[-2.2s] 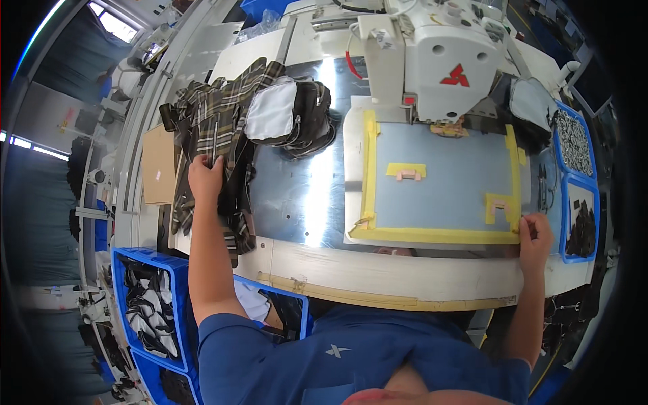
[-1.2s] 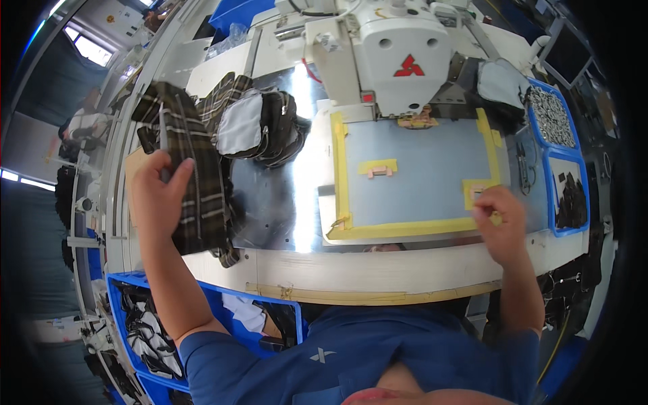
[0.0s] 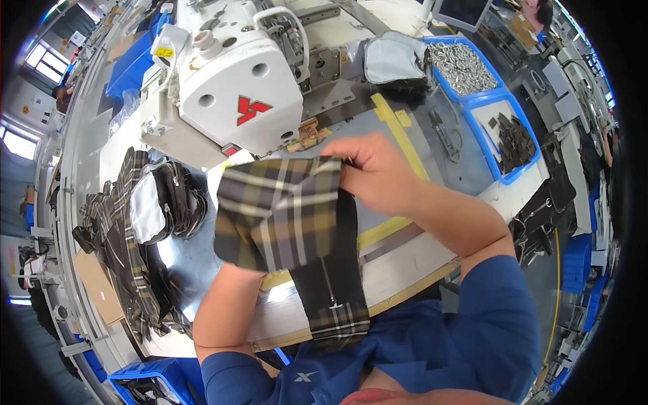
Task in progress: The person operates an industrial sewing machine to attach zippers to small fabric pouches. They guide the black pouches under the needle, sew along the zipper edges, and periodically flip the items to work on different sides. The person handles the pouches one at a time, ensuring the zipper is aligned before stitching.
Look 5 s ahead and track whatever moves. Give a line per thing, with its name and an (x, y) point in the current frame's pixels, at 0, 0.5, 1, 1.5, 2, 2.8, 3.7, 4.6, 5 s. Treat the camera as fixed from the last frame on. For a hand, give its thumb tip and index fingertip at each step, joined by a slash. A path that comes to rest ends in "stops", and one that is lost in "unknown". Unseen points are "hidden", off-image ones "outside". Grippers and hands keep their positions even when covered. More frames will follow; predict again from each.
plaid and black fabric panel with zipper: (309, 238) (327, 208) (331, 229) (328, 238) (317, 246) (321, 250) (318, 269) (308, 270) (307, 267)
left hand: (305, 222)/(295, 177) (333, 247)/(330, 224) (339, 256)/(333, 236) (308, 260)/(318, 258) (315, 263)/(328, 255) (292, 263)/(307, 258) (309, 283)/(314, 294) (290, 291)/(281, 265) (295, 285)/(300, 270)
right hand: (320, 177)/(306, 163) (334, 184)/(318, 169) (329, 236)/(310, 194) (319, 245)/(301, 210) (325, 245)/(317, 215) (342, 242)/(311, 168) (346, 259)/(337, 249) (341, 266)/(337, 260) (339, 272)/(337, 269)

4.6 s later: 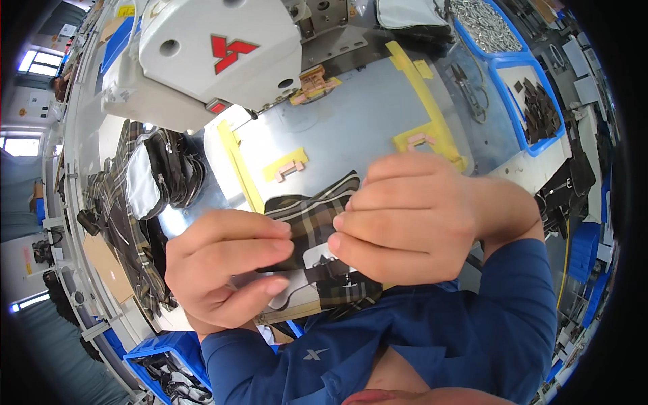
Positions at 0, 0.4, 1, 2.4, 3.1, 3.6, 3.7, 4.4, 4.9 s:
plaid and black fabric panel with zipper: (314, 248) (313, 244) (320, 240) (341, 238) (361, 186) (356, 182) stops
left hand: (293, 273)/(281, 244) (299, 263)/(304, 248) (308, 256)/(301, 270) (316, 193)/(307, 179) (354, 181)/(325, 119) (353, 194)/(324, 121) (353, 195)/(323, 120) (352, 193)/(324, 120) (344, 181)/(317, 119)
right hand: (354, 243)/(350, 236) (352, 250)/(349, 248) (356, 259)/(355, 254) (328, 189)/(324, 171) (333, 102)/(351, 96) (340, 96)/(359, 101) (342, 97)/(357, 99) (344, 160)/(333, 121) (372, 121)/(380, 103)

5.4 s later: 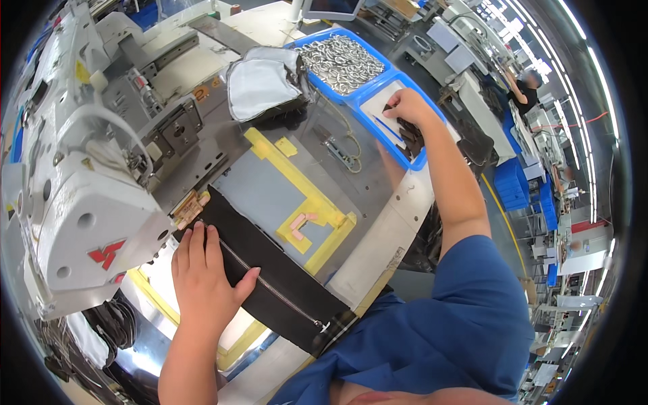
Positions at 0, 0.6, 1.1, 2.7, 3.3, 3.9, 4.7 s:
plaid and black fabric panel with zipper: (265, 277) (266, 278) (268, 277) (264, 275) (255, 292) (253, 293) (255, 281)
small dark fabric tab: (389, 107) (220, 197) (218, 226) (211, 222) (194, 230) (195, 233) (201, 229)
left hand: (247, 273)/(209, 228) (258, 269)/(230, 235) (263, 275)/(245, 247) (250, 274)/(209, 237) (239, 275)/(195, 252) (243, 278)/(198, 252) (247, 280)/(202, 238)
right hand: (386, 115)/(392, 106) (229, 196)/(228, 189) (234, 227)/(219, 223) (236, 228)/(224, 223) (218, 234)/(207, 233) (222, 235)/(209, 232) (229, 240)/(224, 233)

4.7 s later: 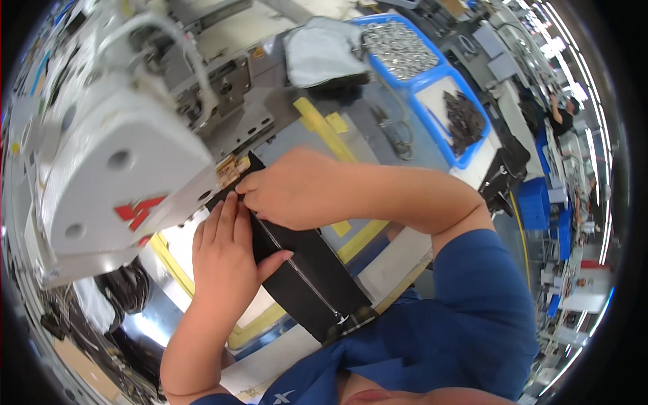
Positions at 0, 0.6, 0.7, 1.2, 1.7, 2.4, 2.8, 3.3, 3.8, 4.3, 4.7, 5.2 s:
plaid and black fabric panel with zipper: (290, 258) (291, 253) (290, 253) (302, 258) (302, 258) (303, 255) (301, 258) (295, 251) (295, 256) (286, 262) (280, 262) (280, 263)
small dark fabric tab: (240, 195) (249, 197) (250, 197) (258, 198) (253, 193) (249, 183) (250, 185) (250, 187) (246, 186) hidden hidden hidden
silver metal D-ring: hidden hidden (400, 67) (270, 192) (245, 200) (247, 190) (247, 191) hidden hidden hidden hidden hidden
left hand: (280, 255)/(240, 206) (275, 237)/(247, 207) (274, 237)/(249, 208) (281, 239)/(259, 207) (284, 240)/(254, 202) (284, 242)/(253, 196) (282, 242)/(251, 197) (278, 243)/(249, 197) (273, 240)/(246, 197) (257, 230)/(231, 202) (251, 230)/(226, 205) (257, 238)/(226, 205)
right hand: (268, 211)/(264, 203) (400, 72)/(400, 70) (401, 70)/(402, 68) (294, 175)/(282, 169) (268, 192)/(259, 188) (265, 181)/(254, 174) (266, 181)/(246, 172) (270, 196)/(255, 182) (271, 193)/(258, 184) (248, 196)/(240, 185) (249, 200)/(240, 191) (252, 206)/(239, 191)

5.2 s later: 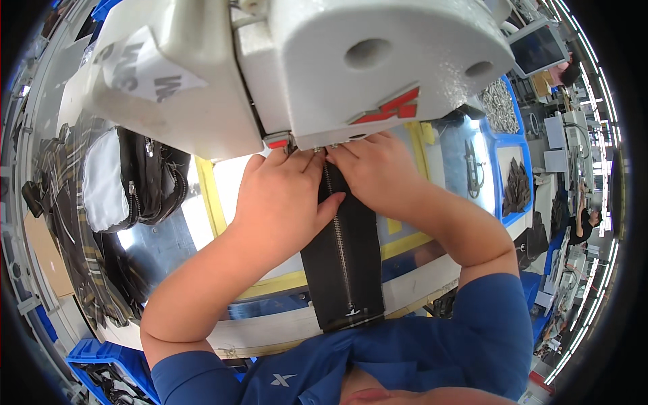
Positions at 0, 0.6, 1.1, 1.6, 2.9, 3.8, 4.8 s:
plaid and black fabric panel with zipper: (339, 235) (345, 237) (343, 234) (346, 231) (342, 239) (377, 271) (377, 271)
small zipper pouch with white lining: (108, 182) (108, 182) (108, 182) (108, 182) (108, 182) (326, 266) (353, 224)
left hand: (331, 201)/(315, 155) (335, 217)/(315, 151) (347, 241)/(311, 152) (341, 234)/(311, 146) (331, 229)/(301, 148) (276, 219)/(288, 200) (290, 215)/(290, 209)
right hand: (341, 169)/(335, 149) (334, 185)/(333, 149) (333, 196)/(338, 145) (331, 197)/(336, 142) (331, 196)/(335, 137) (346, 278)/(314, 188) (358, 206)/(356, 204)

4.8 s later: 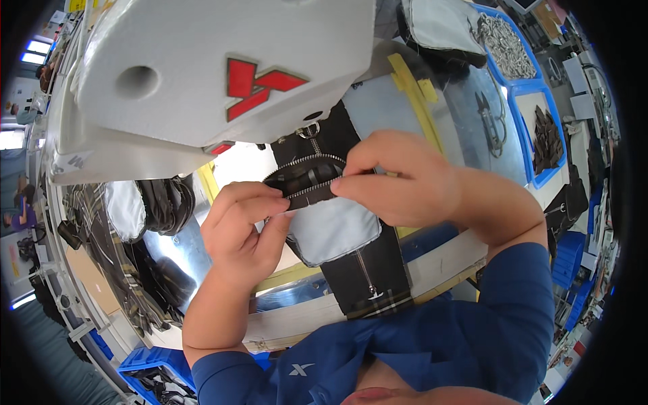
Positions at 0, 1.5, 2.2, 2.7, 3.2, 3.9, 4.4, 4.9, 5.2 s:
small zipper pouch with white lining: (326, 213) (319, 198) (328, 205) (320, 207) (311, 217) (313, 224) (309, 216) (303, 210) (294, 202)
left hand: (286, 208)/(279, 202) (287, 174)/(276, 167) (294, 200)/(272, 175) (286, 236)/(266, 218) (255, 244)/(266, 242) (261, 242)/(270, 245) (254, 243)/(255, 233) (247, 238)/(242, 221) (243, 239)/(237, 222)
right hand: (350, 188)/(341, 187) (350, 163)/(352, 154) (344, 179)/(341, 170) (364, 229)/(361, 220) (377, 228)/(379, 223) (380, 237)/(381, 230) (378, 224)/(386, 223) (357, 204)/(366, 197) (366, 210)/(375, 202)

